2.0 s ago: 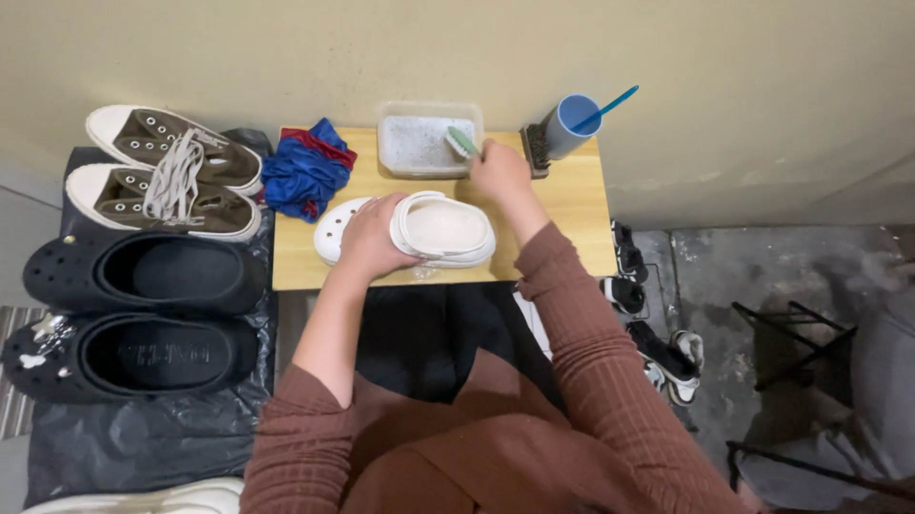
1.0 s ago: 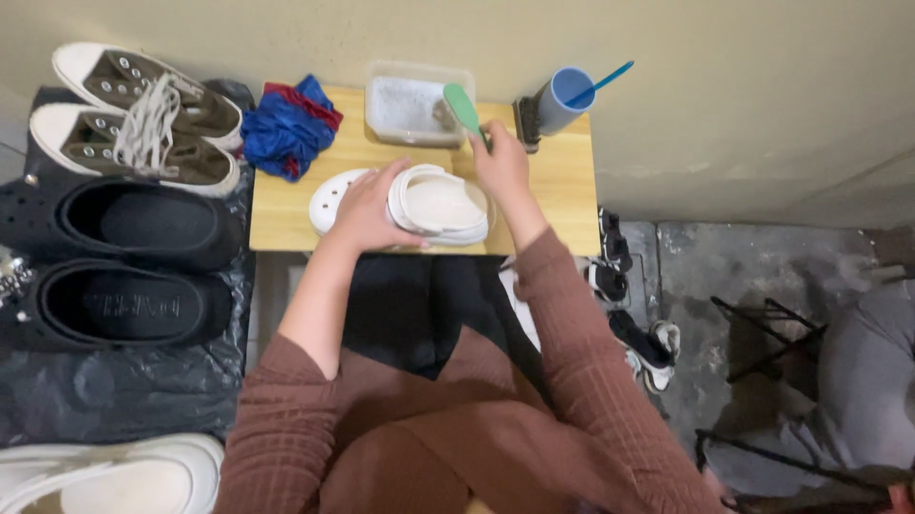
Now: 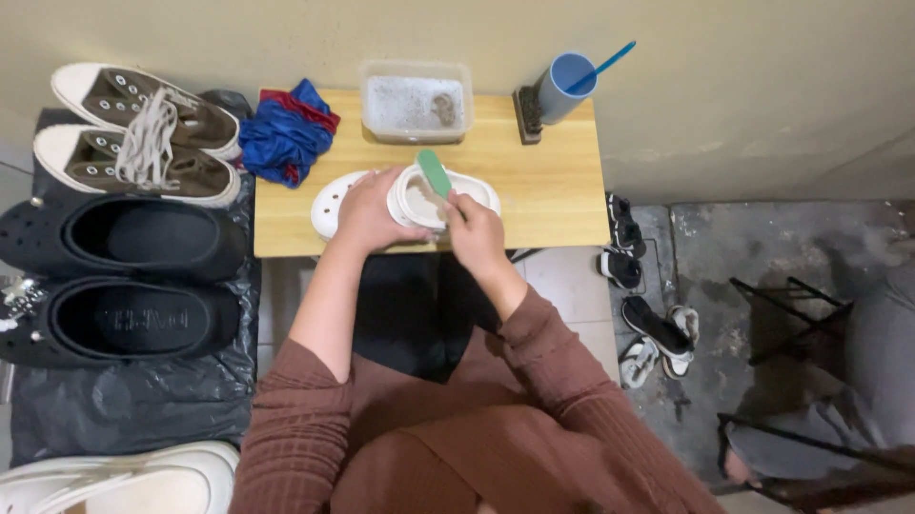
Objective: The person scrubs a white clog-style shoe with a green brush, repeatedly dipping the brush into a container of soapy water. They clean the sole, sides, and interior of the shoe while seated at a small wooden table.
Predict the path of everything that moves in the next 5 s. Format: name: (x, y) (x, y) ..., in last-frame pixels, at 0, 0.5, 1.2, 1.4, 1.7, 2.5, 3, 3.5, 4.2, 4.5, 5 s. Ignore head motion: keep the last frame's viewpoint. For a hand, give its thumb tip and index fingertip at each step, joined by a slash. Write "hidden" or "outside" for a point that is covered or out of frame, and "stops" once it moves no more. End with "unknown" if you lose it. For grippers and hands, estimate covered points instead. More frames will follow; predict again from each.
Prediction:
green scrub brush: (437, 178) (439, 186) (423, 202) (435, 192) (495, 180) (489, 191) (468, 209) (431, 222) (445, 213) (456, 232) (446, 227)
right hand: (447, 206)/(448, 206) (449, 210)/(452, 220) (434, 228)/(437, 237) (453, 220)/(454, 226) (501, 205)/(502, 199) (499, 218)/(499, 216) (485, 223)/(484, 226) (442, 227)/(436, 228) (463, 234)/(469, 232) (464, 264)/(469, 266) (452, 254)/(454, 256)

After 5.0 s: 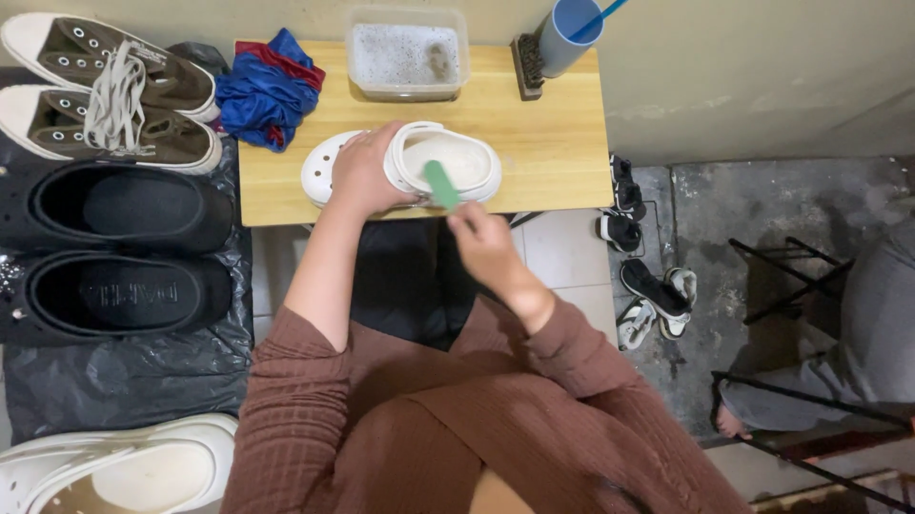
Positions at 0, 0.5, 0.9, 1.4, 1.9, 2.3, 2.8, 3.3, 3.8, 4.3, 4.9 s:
green scrub brush: (443, 190) (422, 183) (419, 176) (447, 184) (465, 189) (415, 177) (425, 155) (522, 154) (521, 168) (439, 133) (449, 122)
left hand: (418, 204)/(408, 134) (420, 202)/(410, 132) (424, 184)/(409, 127) (420, 195)/(407, 127) (419, 198)/(405, 124) (420, 195)/(378, 102) (427, 192)/(373, 99) (421, 193)/(380, 101) (417, 194)/(397, 99) (425, 188)/(375, 146) (423, 183)/(393, 142)
right hand: (450, 218)/(452, 221) (422, 216)/(427, 220) (415, 209)/(420, 208) (443, 218)/(448, 218) (470, 228)/(470, 222) (436, 218)/(436, 208) (439, 196)/(441, 185) (523, 181)/(524, 176) (531, 192)/(531, 190) (448, 174)/(452, 182) (463, 155)/(462, 147)

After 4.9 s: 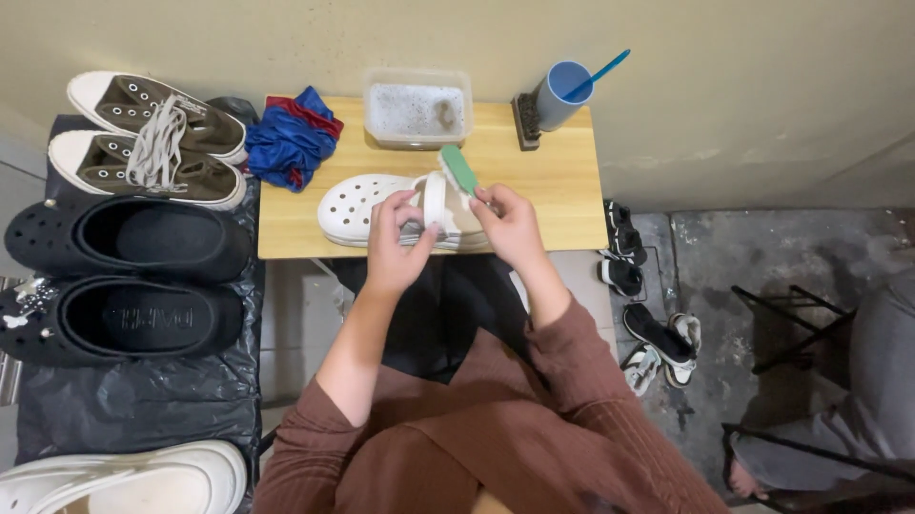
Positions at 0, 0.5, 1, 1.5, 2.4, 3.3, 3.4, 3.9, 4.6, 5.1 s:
green scrub brush: (462, 174) (449, 207) (461, 186) (437, 234) (456, 113) (473, 105) (468, 119) (479, 151) (456, 200) (477, 200)
left hand: (437, 228)/(411, 190) (440, 233)/(402, 208) (438, 241)/(383, 204) (431, 247)/(384, 209) (448, 231)/(411, 203) (444, 233)/(432, 194) (438, 227)/(422, 187) (431, 252)/(403, 168) (442, 260)/(429, 183) (446, 261)/(434, 190)
right hand: (473, 203)/(473, 196) (472, 227)/(469, 230) (477, 202)/(476, 202) (469, 235)/(464, 230) (466, 130)/(467, 124) (479, 125)/(480, 119) (477, 135)/(478, 130) (499, 174)/(498, 158) (483, 203)/(480, 201) (499, 202)/(505, 200)

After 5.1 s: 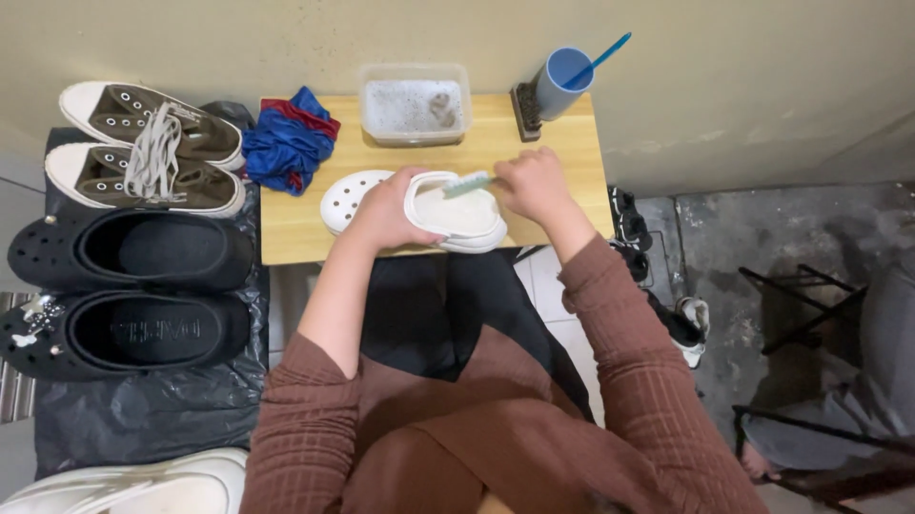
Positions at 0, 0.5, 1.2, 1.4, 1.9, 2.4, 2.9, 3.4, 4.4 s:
green scrub brush: (473, 183) (454, 176) (441, 191) (458, 181) (449, 181) (432, 192) (485, 182) (485, 212) (457, 182)
left hand: (444, 245)/(429, 174) (440, 239)/(403, 159) (442, 229)/(403, 150) (439, 229)/(401, 152) (440, 228)/(403, 151) (442, 231)/(403, 153) (440, 232)/(409, 158) (451, 231)/(416, 158) (437, 237)/(422, 174)
right hand: (496, 184)/(502, 181) (464, 195)/(468, 193) (455, 210)/(456, 214) (469, 199)/(472, 202) (461, 198)/(462, 204) (441, 214)/(442, 218) (493, 200)/(496, 201) (499, 226)/(503, 228) (479, 184)/(493, 184)

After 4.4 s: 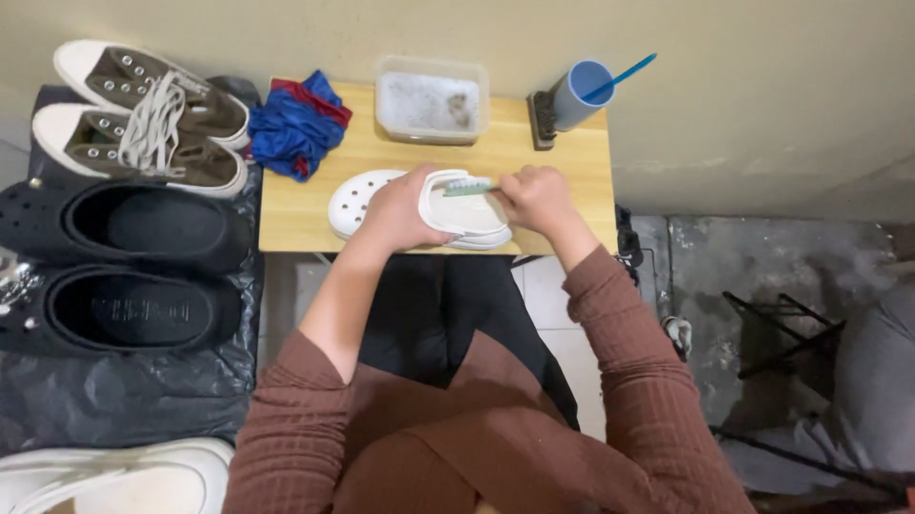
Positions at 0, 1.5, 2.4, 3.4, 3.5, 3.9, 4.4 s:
white clog shoe: (420, 207) (429, 202) (430, 206) (426, 225) stops
green scrub brush: (473, 187) (486, 228) (499, 227) (453, 233) (449, 233) stops
left hand: (451, 242)/(440, 176) (449, 239)/(438, 167) (450, 241)/(438, 171) (450, 248)/(443, 193) stops
right hand: (495, 191)/(510, 193) (505, 235)/(510, 227) (515, 230)/(522, 220) (436, 238)/(430, 237) (458, 232)/(449, 230) (432, 232)/(428, 231) (456, 227)/(452, 228)

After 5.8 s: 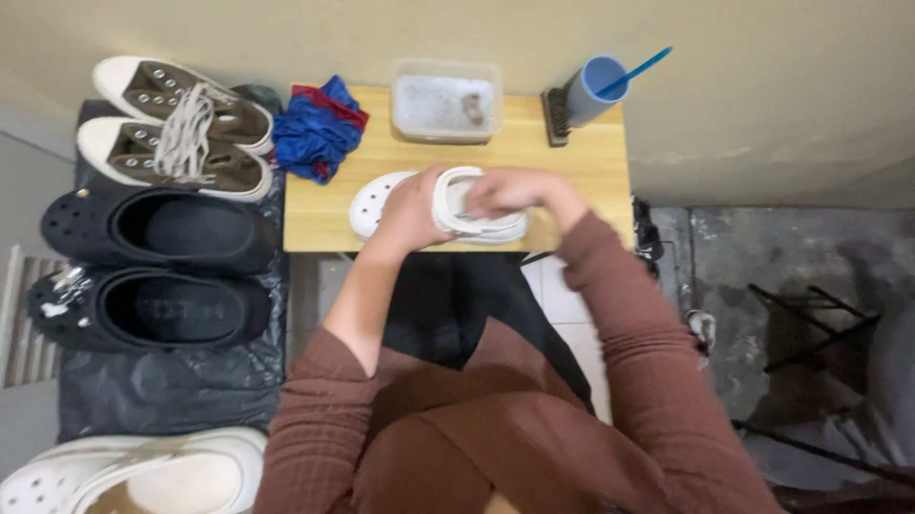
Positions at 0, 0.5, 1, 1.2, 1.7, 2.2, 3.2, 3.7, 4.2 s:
green scrub brush: (465, 214) (461, 211) (491, 215) (503, 217) (507, 219) (494, 209) (500, 196) (462, 191) (496, 212)
right hand: (470, 213)/(464, 213) (466, 210)/(463, 212) (457, 214)/(446, 209) (529, 217)/(522, 213) (533, 220)/(524, 216) (517, 212)/(505, 204) (521, 203)/(515, 198) (490, 208)/(477, 200) (514, 223)/(507, 221)

